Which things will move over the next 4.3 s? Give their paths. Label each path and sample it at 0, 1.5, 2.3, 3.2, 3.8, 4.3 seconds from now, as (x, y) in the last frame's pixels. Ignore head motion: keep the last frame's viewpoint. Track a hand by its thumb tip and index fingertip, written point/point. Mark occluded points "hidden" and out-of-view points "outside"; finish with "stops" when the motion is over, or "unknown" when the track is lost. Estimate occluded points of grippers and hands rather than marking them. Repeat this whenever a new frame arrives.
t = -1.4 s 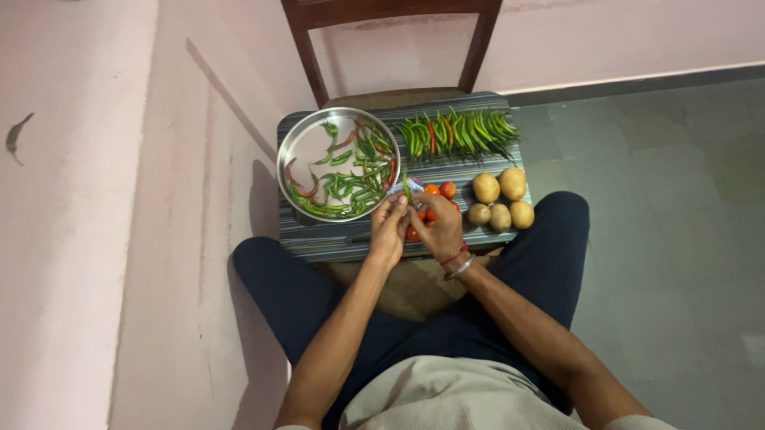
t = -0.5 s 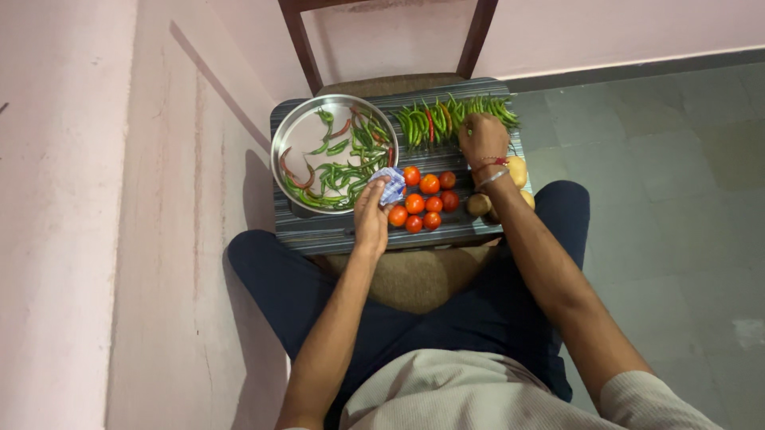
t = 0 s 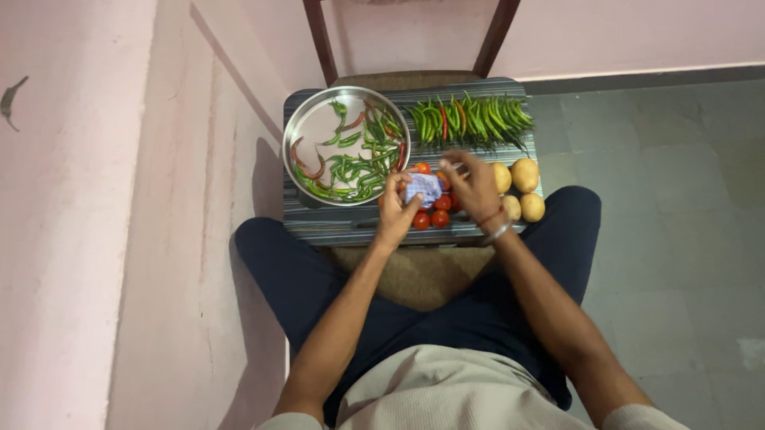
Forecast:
blue and white checked cloth: (422, 190) (441, 183) (431, 191) (426, 196) (422, 198) (433, 189)
green chili: hidden (364, 177) (414, 191) hidden hidden (415, 184)
left hand: (420, 197)/(411, 182) (372, 168)/(365, 161) (413, 192)/(415, 173) (416, 200)/(414, 174) (412, 199)/(412, 174) (411, 193)/(416, 174)
right hand: (442, 164)/(445, 155) (442, 186)/(444, 175) (432, 198)/(433, 178) (427, 203)/(428, 182) (423, 206)/(422, 185) (436, 196)/(437, 177)

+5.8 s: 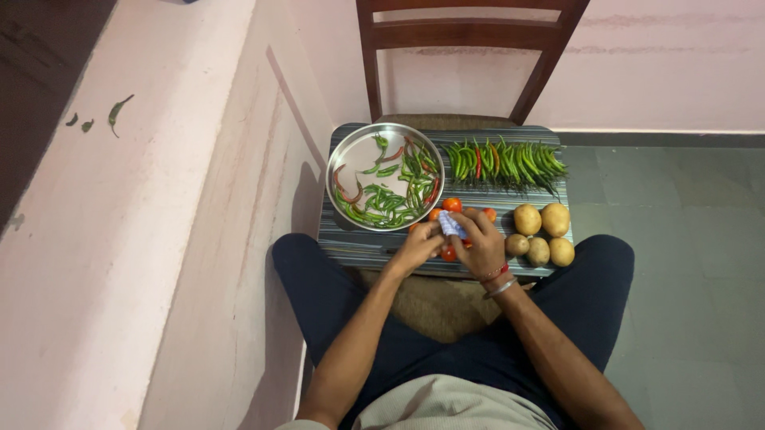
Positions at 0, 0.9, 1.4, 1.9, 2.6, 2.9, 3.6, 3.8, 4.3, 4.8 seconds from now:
blue and white checked cloth: (452, 225) (451, 213) (446, 215) (440, 210) (445, 215) (447, 217) (480, 210) (477, 210) stops
green chili: hidden hidden (467, 203) (509, 158) hidden hidden hidden hidden hidden hidden
left hand: (444, 234)/(453, 229) (437, 214)/(445, 204) (433, 208)/(449, 204) (422, 205)/(436, 199) (433, 215)/(442, 206) (445, 223)/(433, 188) (399, 199)/(401, 192) (381, 202)/(379, 195) (389, 205)/(385, 205) (394, 204)/(388, 203)
right hand: (454, 233)/(452, 213) (445, 225)/(454, 211) (461, 213)/(467, 210) (507, 156)/(513, 154) (514, 147)/(518, 149) (505, 170)/(508, 172) (479, 209)/(485, 201) (477, 209)/(482, 202) stops

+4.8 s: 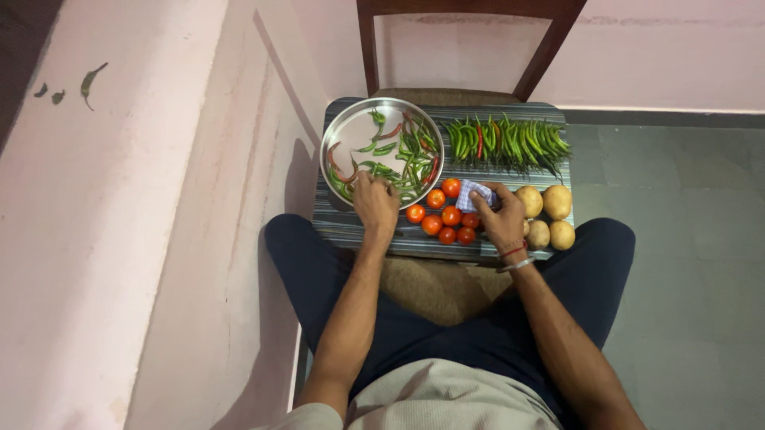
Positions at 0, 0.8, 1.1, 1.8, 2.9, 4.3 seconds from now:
blue and white checked cloth: (475, 197) (449, 222) (449, 223) (464, 206) (472, 199) (480, 194)
green chili: hidden (425, 203) hidden hidden (449, 203) (449, 197)
left hand: (393, 188)/(386, 186) (436, 205)/(436, 198) (435, 199)/(444, 197) (447, 212)/(452, 196) (437, 203)/(445, 196) (444, 206)/(449, 192)
right hand: (473, 194)/(479, 189) (451, 222)/(451, 207) (450, 224)/(449, 209) (463, 206)/(469, 195) (473, 208)/(477, 188) (479, 200)/(482, 182)

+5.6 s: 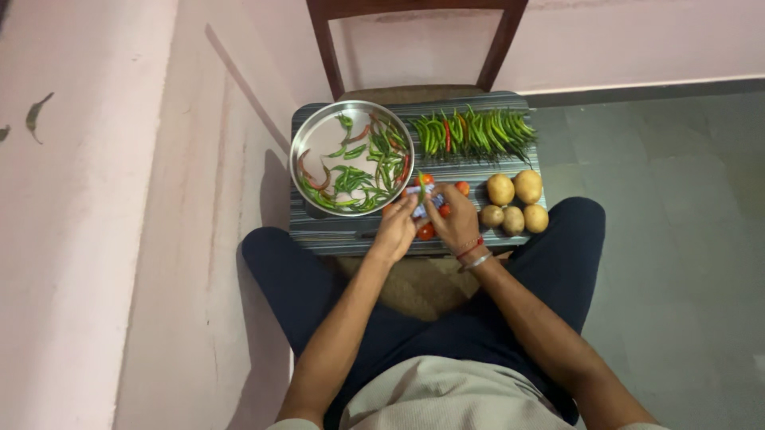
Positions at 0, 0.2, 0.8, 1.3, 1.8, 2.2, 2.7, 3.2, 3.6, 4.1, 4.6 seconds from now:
blue and white checked cloth: (424, 201) (416, 197) (414, 199) (411, 197) (411, 198) (412, 193) (447, 204) (455, 201) (452, 206) (448, 205) (460, 195)
green chili: (422, 188) (427, 186) (425, 186) (466, 126) hidden hidden hidden hidden hidden hidden hidden
left hand: (411, 197)/(423, 191) (412, 196)/(424, 192) (426, 201)/(427, 197) (414, 196)/(421, 196) (415, 198)/(421, 196) (411, 201)/(396, 178) (308, 239)/(298, 223) (268, 254)/(272, 246) (283, 260)/(288, 253) (283, 262)/(288, 255) (261, 259)/(263, 251)
right hand: (426, 199)/(433, 190) (428, 198)/(436, 183) (432, 195)/(438, 184) (465, 127)/(467, 125) (460, 119)/(460, 120) (423, 173)/(427, 164) (446, 204)/(445, 194) (456, 199)/(454, 189) (452, 205)/(451, 195) (449, 205)/(447, 196) (460, 192)/(459, 181)

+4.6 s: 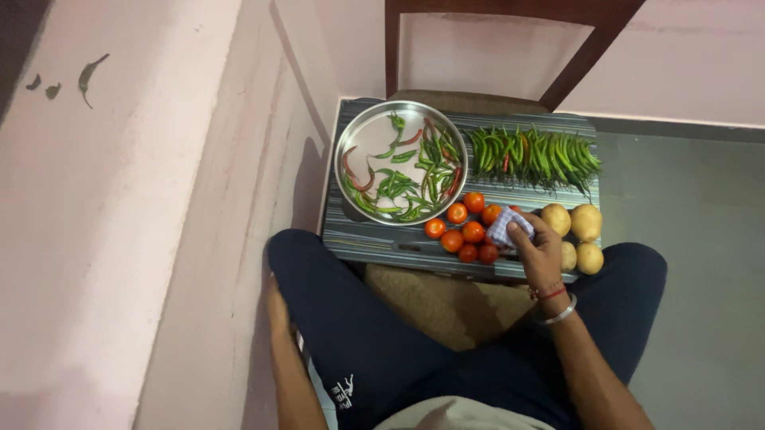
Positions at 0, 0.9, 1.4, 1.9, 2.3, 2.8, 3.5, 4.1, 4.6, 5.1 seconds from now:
blue and white checked cloth: (509, 228) (510, 225) (503, 225) (494, 230) (468, 253) (479, 239) stops
short green chili: (397, 123) (397, 123) hidden hidden hidden hidden (460, 225) hidden hidden hidden
left hand: (288, 264)/(291, 255) (401, 143)/(395, 144) (391, 142)/(394, 141) (425, 189)/(425, 172) (466, 227)/(469, 218) (462, 234)/(472, 221) (463, 236)/(459, 216) (468, 242)/(467, 224) (463, 236)/(469, 229) (457, 232)/(467, 226)
right hand: (511, 226)/(509, 213) (511, 223)/(507, 215) (505, 225)/(502, 216) (493, 231)/(491, 220) (467, 255)/(462, 241) (479, 239)/(475, 229) (484, 245)/(489, 224) (483, 242)/(486, 222) stops

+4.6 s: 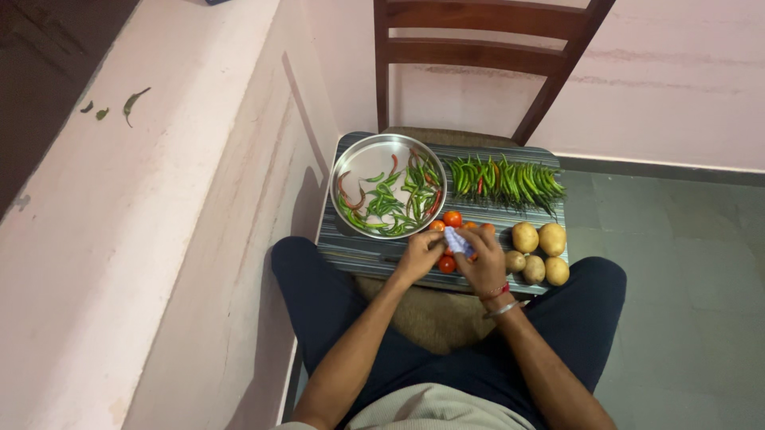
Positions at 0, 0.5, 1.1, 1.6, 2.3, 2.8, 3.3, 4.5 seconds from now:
blue and white checked cloth: (457, 241) (456, 239) (453, 246) (453, 244) (472, 233) (460, 239) (456, 239) (452, 230)
right hand: (458, 249)/(458, 228) (458, 248)/(459, 227) (452, 254)/(454, 233) (455, 252)/(454, 232) (470, 240)/(475, 221) (460, 247)/(462, 226) (458, 246)/(460, 227) (464, 240)/(470, 233)

